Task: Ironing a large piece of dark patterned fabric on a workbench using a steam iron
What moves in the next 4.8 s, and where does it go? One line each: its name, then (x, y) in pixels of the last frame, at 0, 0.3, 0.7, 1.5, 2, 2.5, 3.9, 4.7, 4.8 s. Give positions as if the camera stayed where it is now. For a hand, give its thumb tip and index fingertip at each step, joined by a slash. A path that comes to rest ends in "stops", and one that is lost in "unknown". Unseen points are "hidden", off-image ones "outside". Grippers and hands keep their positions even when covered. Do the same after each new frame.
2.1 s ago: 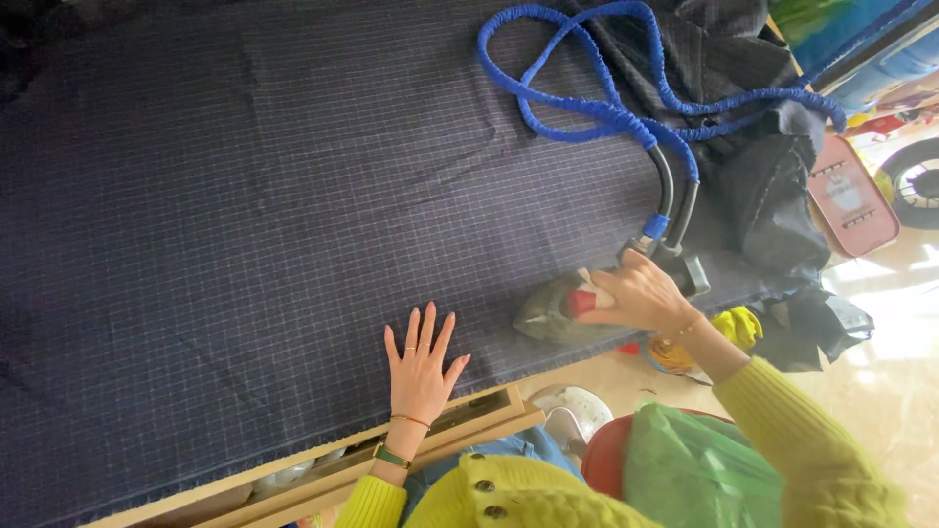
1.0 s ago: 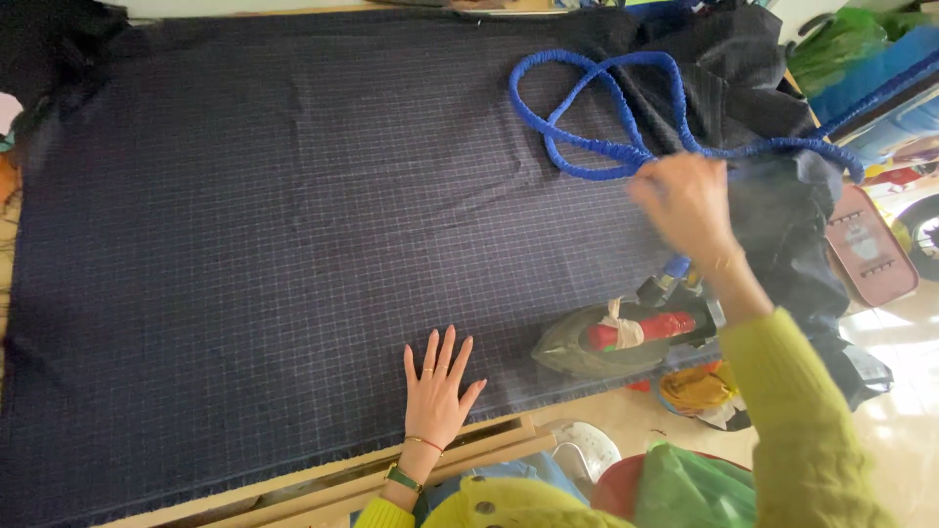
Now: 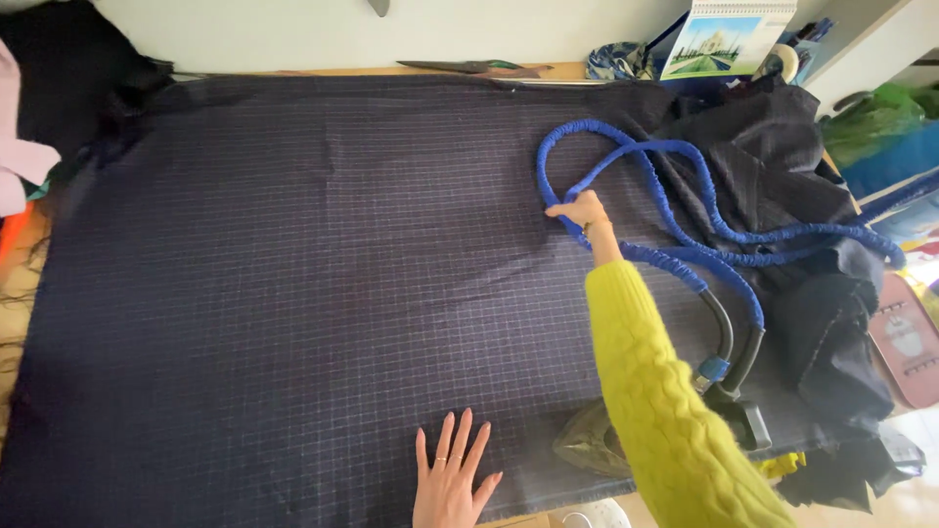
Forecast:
steam iron with red handle: (646, 437) (646, 437) (646, 437) (646, 437) (646, 437) (562, 432) outside outside outside
blue fabric-covered iron hose: (646, 198) (660, 161) (685, 113) (580, 187) (562, 183) stops
left hand: (501, 472)/(487, 423) (499, 475)/(485, 426) (500, 480)/(485, 429) (503, 482)/(491, 432) outside/(540, 489) outside outside outside outside
right hand: (546, 211)/(569, 203) (559, 97)/(563, 103) (529, 18)/outside (622, 308)/(596, 259) (699, 392)/(669, 385) (571, 416)/(557, 391) outside/(285, 522) outside/(269, 522) outside/(267, 522)

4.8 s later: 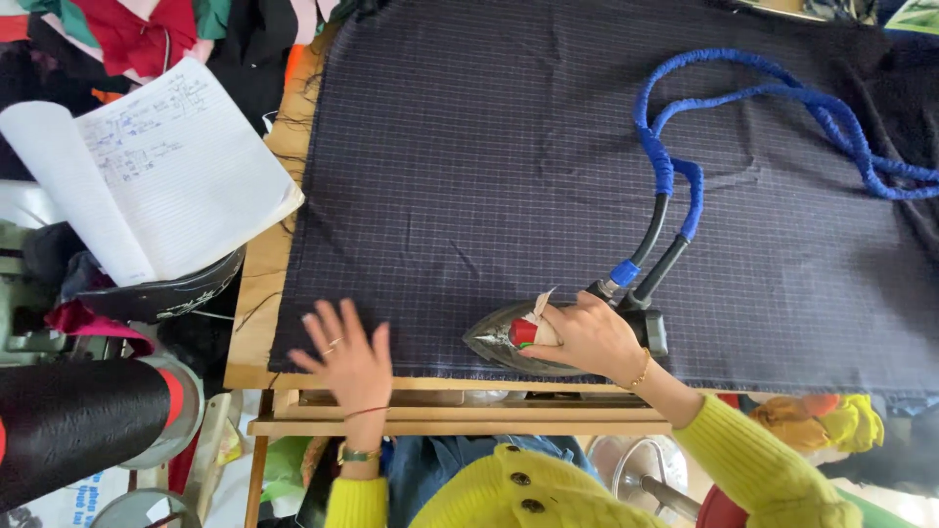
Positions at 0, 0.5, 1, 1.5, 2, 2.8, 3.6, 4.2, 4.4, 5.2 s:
steam iron with red handle: (558, 336) (556, 336) (557, 335) (554, 334) (554, 325) (619, 322) (624, 347) (626, 342) (665, 315) (714, 354)
left hand: (385, 325)/(344, 302) (372, 317)/(335, 296) (364, 310)/(325, 296) (422, 316)/(388, 288) (431, 319)/(399, 288) (431, 320)/(401, 290) (516, 366)/(505, 321) (532, 364)/(516, 320) (563, 379)/(548, 331) (630, 379)/(619, 335)
right hand: (522, 353)/(545, 320) (519, 352)/(543, 316) (518, 353)/(545, 318) (519, 352)/(544, 315) (522, 346)/(545, 314) (588, 329)/(603, 285) (593, 366)/(609, 320) (598, 363)/(616, 313) (638, 329)/(656, 283) (692, 375)/(706, 330)

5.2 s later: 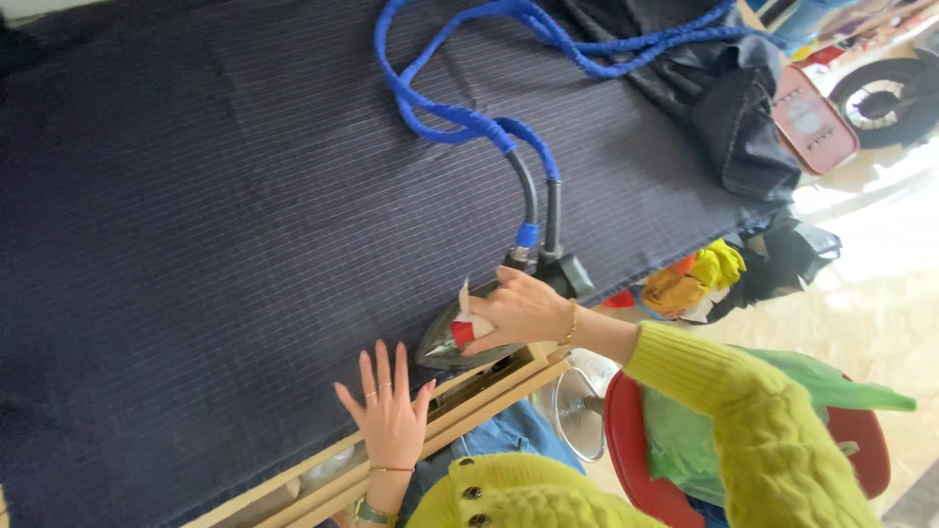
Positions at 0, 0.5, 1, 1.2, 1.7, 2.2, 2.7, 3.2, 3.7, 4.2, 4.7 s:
steam iron with red handle: (491, 320) (575, 265) (646, 248) (642, 247) (578, 221) (566, 188) (583, 230) (566, 248) (406, 265) (267, 216) (262, 211)
left hand: (432, 382)/(401, 346) (454, 386)/(429, 348) (470, 378)/(458, 346) (471, 373)/(462, 346) (474, 371)/(463, 344) (476, 372)/(463, 344) (477, 370)/(452, 332) (477, 372)/(451, 334) (461, 378)/(437, 349) (345, 420)/(307, 404) (133, 509)/(74, 517)
right hand: (467, 358)/(471, 303) (558, 288)/(549, 235) (632, 269)/(639, 229) (624, 262)/(636, 227) (545, 212)/(570, 178) (527, 168)/(560, 160) (564, 250)/(565, 202) (540, 255)/(556, 222) (354, 266)/(380, 235) (190, 197)/(228, 161) (191, 191)/(235, 162)

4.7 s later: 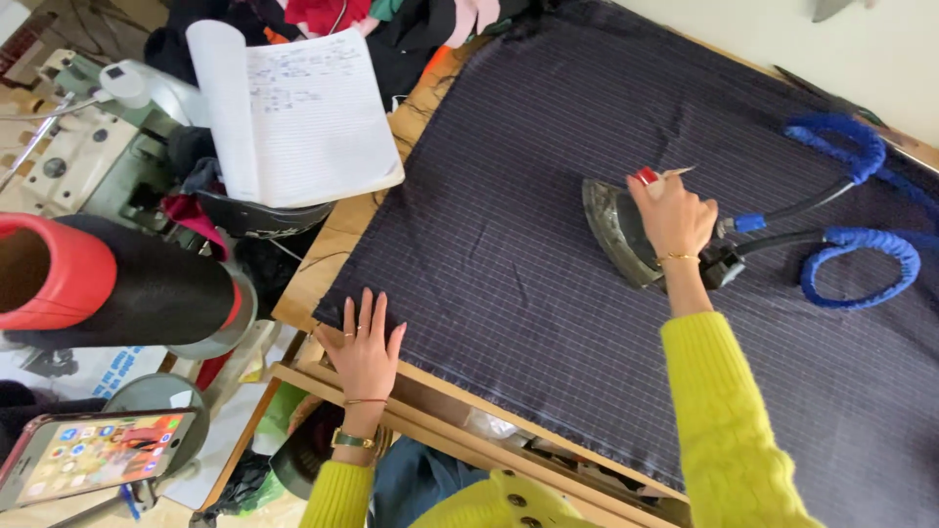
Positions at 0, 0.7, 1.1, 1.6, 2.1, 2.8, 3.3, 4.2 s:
steam iron with red handle: (646, 232) (646, 229) (647, 229) (648, 231) (649, 231) (638, 290) (592, 329) (455, 237)
left hand: (406, 324)/(383, 296) (379, 320)/(351, 299) (359, 323)/(326, 317) (343, 324)/(328, 326) (334, 319)/(300, 310) (349, 315)/(334, 310) (336, 314)/(330, 305) (334, 318)/(326, 307)
right hand: (628, 183)/(664, 189) (627, 182)/(663, 192) (628, 182)/(664, 195) (630, 183)/(667, 193) (629, 182)/(668, 194) (612, 267)/(641, 253) (558, 325)/(586, 302) (415, 221)/(449, 206)

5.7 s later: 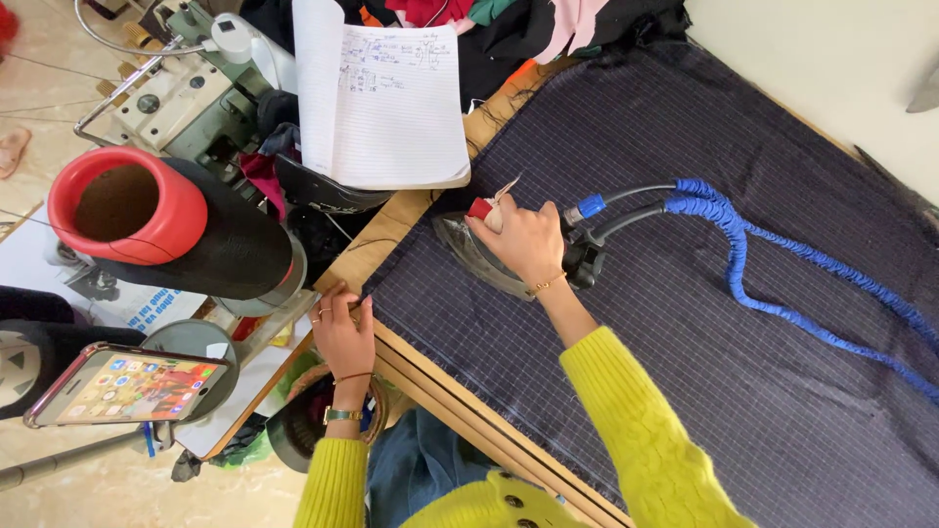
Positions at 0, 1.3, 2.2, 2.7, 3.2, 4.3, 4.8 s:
steam iron with red handle: (508, 248) (483, 317) (440, 296) (440, 300) (439, 305) (476, 341) (578, 400)
left hand: (368, 299)/(354, 301) (357, 307)/(355, 293) (336, 338)/(333, 327) (333, 342)/(332, 330) (337, 341)/(336, 330) (371, 343)/(373, 329) (452, 340)/(441, 307)
right hand: (469, 222)/(503, 214) (443, 311)/(477, 288) (396, 290)/(429, 267) (395, 303)/(428, 276) (392, 303)/(426, 276) (428, 345)/(460, 308) (541, 416)/(565, 374)

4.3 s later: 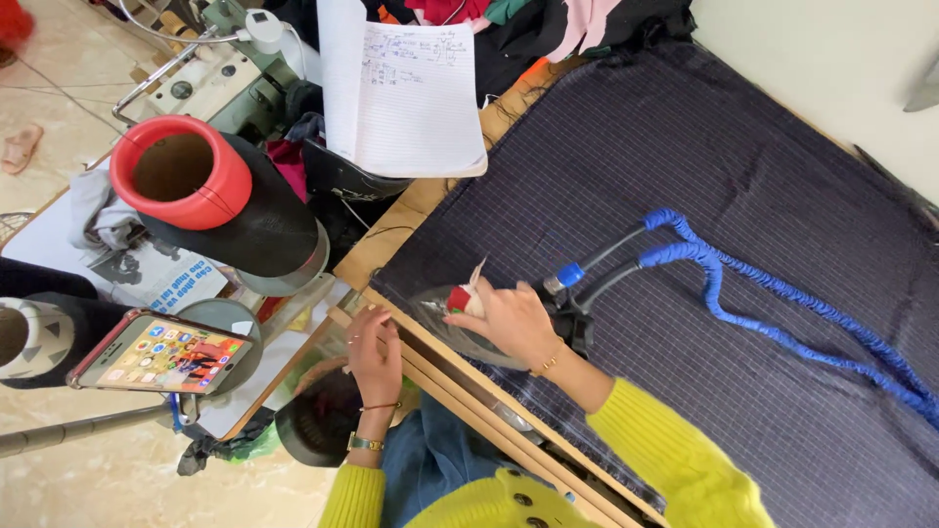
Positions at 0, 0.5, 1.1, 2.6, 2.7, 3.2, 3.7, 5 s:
steam iron with red handle: (493, 323) (592, 381) (567, 279) (617, 346) (618, 346) (581, 277) (566, 265) (582, 332)
left hand: (388, 327)/(391, 313) (467, 326)/(456, 293) (455, 325)/(435, 291) (510, 387)/(504, 379) (509, 388)/(503, 381) (510, 398)/(503, 384) (503, 413)/(503, 387) (521, 448)/(524, 425)
right hand: (447, 326)/(476, 292) (556, 396)/(579, 356) (528, 281)/(558, 255) (582, 329)/(622, 303) (585, 330)/(625, 312) (546, 251)/(586, 238) (530, 236)/(575, 232) (545, 318)/(579, 281)

